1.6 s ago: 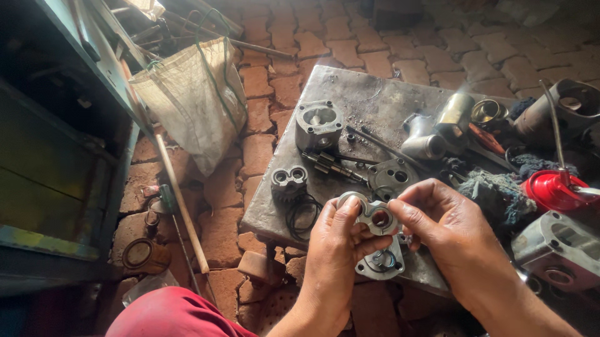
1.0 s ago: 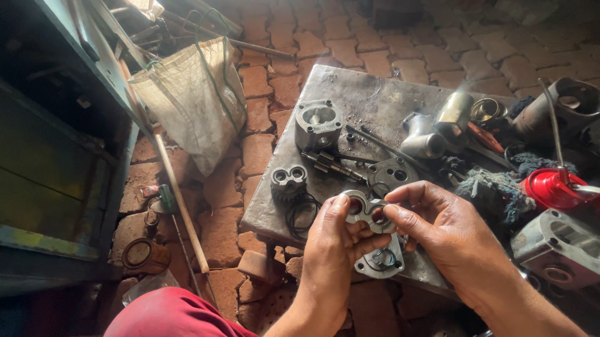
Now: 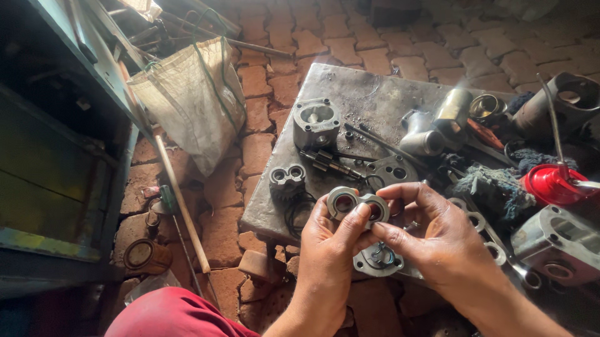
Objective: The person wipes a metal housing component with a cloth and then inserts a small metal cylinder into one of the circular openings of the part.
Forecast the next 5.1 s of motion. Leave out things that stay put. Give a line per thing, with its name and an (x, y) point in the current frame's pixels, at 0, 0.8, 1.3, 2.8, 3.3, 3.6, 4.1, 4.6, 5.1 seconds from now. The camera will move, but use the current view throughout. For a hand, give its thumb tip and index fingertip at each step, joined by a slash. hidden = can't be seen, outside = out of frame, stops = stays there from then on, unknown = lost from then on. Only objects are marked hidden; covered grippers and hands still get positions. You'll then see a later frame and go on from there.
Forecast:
figure-eight metal bushing block: (358, 208) (361, 206) (366, 212) (368, 212) (368, 210) (377, 212) (374, 209) (384, 216) (373, 218)
small thin seal strip: (412, 226) (417, 184) (413, 187) hidden hidden hidden hidden hidden hidden
left hand: (363, 205)/(362, 197) (322, 194)/(365, 197) (343, 198)/(366, 197) (353, 206)/(371, 198) (358, 205)/(370, 200) (361, 204)/(373, 199) (360, 208)/(369, 198) (366, 205)/(375, 193) (381, 225)/(367, 200)
right hand: (379, 231)/(377, 198) (435, 200)/(433, 183) (431, 202)/(428, 187) (389, 220)/(388, 204) (380, 221)/(384, 207) (382, 229)/(384, 199) (386, 224)/(379, 206) (403, 208)/(385, 198) (397, 217)/(378, 200)

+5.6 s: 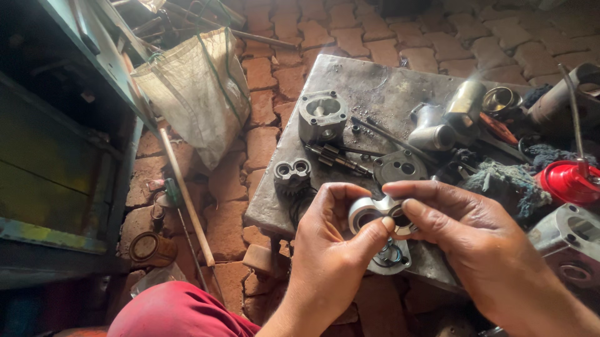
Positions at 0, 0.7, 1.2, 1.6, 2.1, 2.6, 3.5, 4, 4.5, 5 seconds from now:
figure-eight metal bushing block: (383, 216) (375, 217) (373, 221) (380, 221) (382, 223) (377, 221) (373, 219) (371, 214) (382, 215) (386, 213)
small thin seal strip: hidden hidden hidden (406, 208) (410, 210) (417, 218) (414, 221) (413, 222) hidden hidden
left hand: (390, 222)/(372, 198) (380, 216)/(380, 202) (380, 215)/(383, 204) (389, 221)/(386, 205) (391, 223)/(382, 201) (383, 217)/(378, 202) (380, 216)/(376, 201) (373, 208)/(371, 196) (386, 217)/(383, 186) (394, 220)/(386, 187)
right hand: (413, 208)/(395, 197) (414, 220)/(397, 198) (414, 225)/(394, 199) (412, 221)/(392, 202) (411, 227)/(394, 203) (416, 233)/(388, 198) (415, 232)/(388, 198) (407, 231)/(389, 195) (414, 223)/(396, 190) (419, 220)/(399, 192)

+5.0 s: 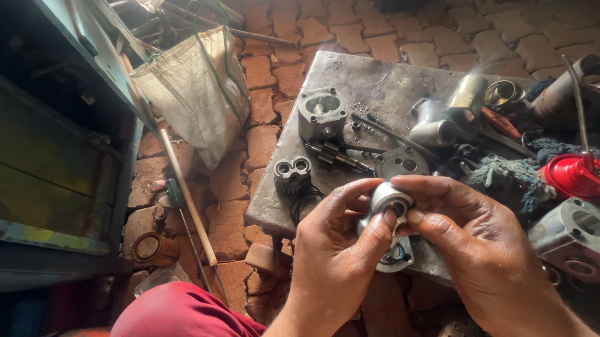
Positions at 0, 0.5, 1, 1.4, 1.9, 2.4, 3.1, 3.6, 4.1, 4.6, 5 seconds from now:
figure-eight metal bushing block: (386, 212) (383, 209) (386, 213) (385, 216) (404, 227) (403, 229) (403, 218) (404, 206) (405, 209) (412, 207) (418, 220)
left hand: (393, 219)/(386, 185) (380, 215)/(374, 185) (392, 230)/(388, 186) (393, 229)/(387, 191) (383, 239)/(387, 201) (386, 234)/(386, 206) (364, 209)/(370, 190) (368, 219)/(373, 186) (373, 233)/(376, 194) (380, 238)/(379, 193) (407, 244)/(404, 205)
right hand: (420, 218)/(399, 189) (391, 238)/(385, 197) (398, 241)/(396, 194) (401, 246)/(402, 193) (410, 252)/(395, 210) (411, 252)/(402, 207) (422, 242)/(409, 199) (449, 213)/(421, 180) (447, 204)/(418, 181) (454, 207)/(423, 176) (451, 234)/(422, 196)

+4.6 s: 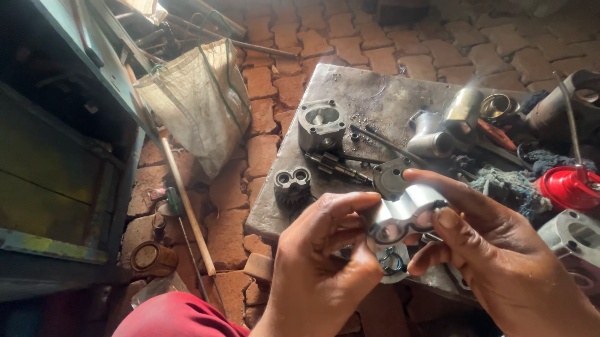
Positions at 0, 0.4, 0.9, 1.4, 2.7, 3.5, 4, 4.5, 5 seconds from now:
figure-eight metal bushing block: (406, 215) (411, 228) (414, 236) (417, 240) (413, 242) (410, 224) (396, 244) (393, 245) (405, 236)
left hand: (375, 246)/(373, 202) (400, 252)/(397, 214) (404, 263)/(395, 221) (405, 271)/(399, 227) (405, 271)/(397, 232) (406, 246)/(397, 215) (380, 235)/(385, 218) (378, 233)/(382, 225) (380, 230)/(388, 219)
right hand: (446, 215)/(417, 185) (444, 242)/(415, 204) (457, 244)/(429, 197) (462, 240)/(432, 196) (457, 242)/(430, 206) (431, 228)/(410, 193) (413, 248)/(410, 213) (404, 248)/(400, 210) (412, 228)/(404, 198)

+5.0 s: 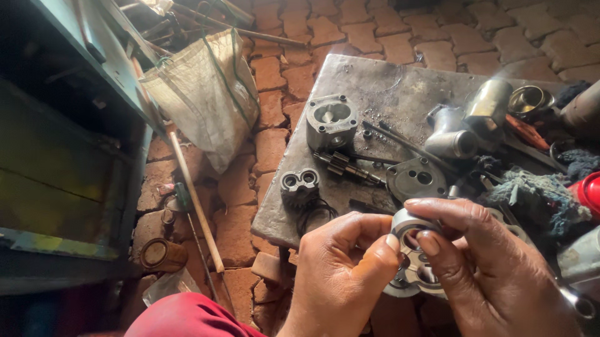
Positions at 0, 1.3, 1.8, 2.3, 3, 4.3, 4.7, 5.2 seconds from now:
figure-eight metal bushing block: (420, 251) (438, 269) (436, 266) (458, 265) (463, 279) (445, 268) (438, 267) (432, 267)
left hand: (393, 245)/(401, 232) (407, 264)/(415, 239) (401, 257)/(411, 230) (415, 251)/(411, 240) (420, 270)/(431, 246) (418, 257)/(423, 226) (405, 258)/(420, 223) (407, 256)/(417, 228)
right hand: (428, 242)/(419, 208) (431, 246)/(407, 237) (432, 239)/(409, 232) (449, 226)/(426, 223) (444, 239)/(425, 248) (441, 236)/(430, 215) (436, 234)/(429, 213) (430, 238)/(423, 221)

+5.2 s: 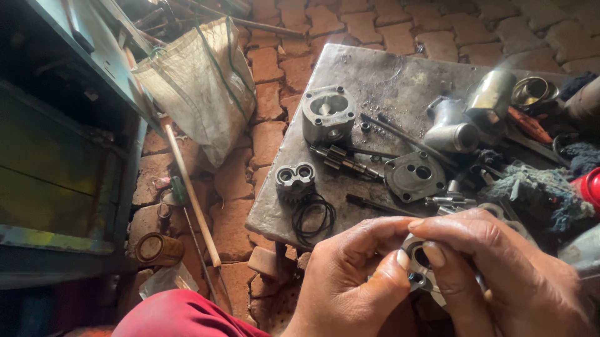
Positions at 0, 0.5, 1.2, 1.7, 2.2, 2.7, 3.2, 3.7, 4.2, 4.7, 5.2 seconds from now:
figure-eight metal bushing block: (435, 270) (438, 269) (430, 266) (455, 256) (469, 281) (470, 281) (460, 274) (449, 280) (419, 270) (395, 249) (437, 258)
left hand: (408, 258)/(420, 227) (409, 255)/(417, 230) (403, 250)/(416, 225) (429, 257)/(420, 233) (421, 265)/(429, 254) (430, 262)/(424, 247) (429, 263)/(434, 227) (414, 269)/(427, 246) (390, 273)/(402, 230) (384, 242)/(388, 210) (414, 275)/(427, 241)
right hand: (433, 238)/(426, 220) (435, 240)/(425, 223) (434, 242)/(430, 219) (467, 229)/(451, 205) (459, 235)/(437, 230) (463, 239)/(440, 233) (466, 240)/(448, 220) (439, 255)/(425, 236) (428, 265)/(428, 232) (409, 262)/(395, 222) (451, 236)/(432, 230)

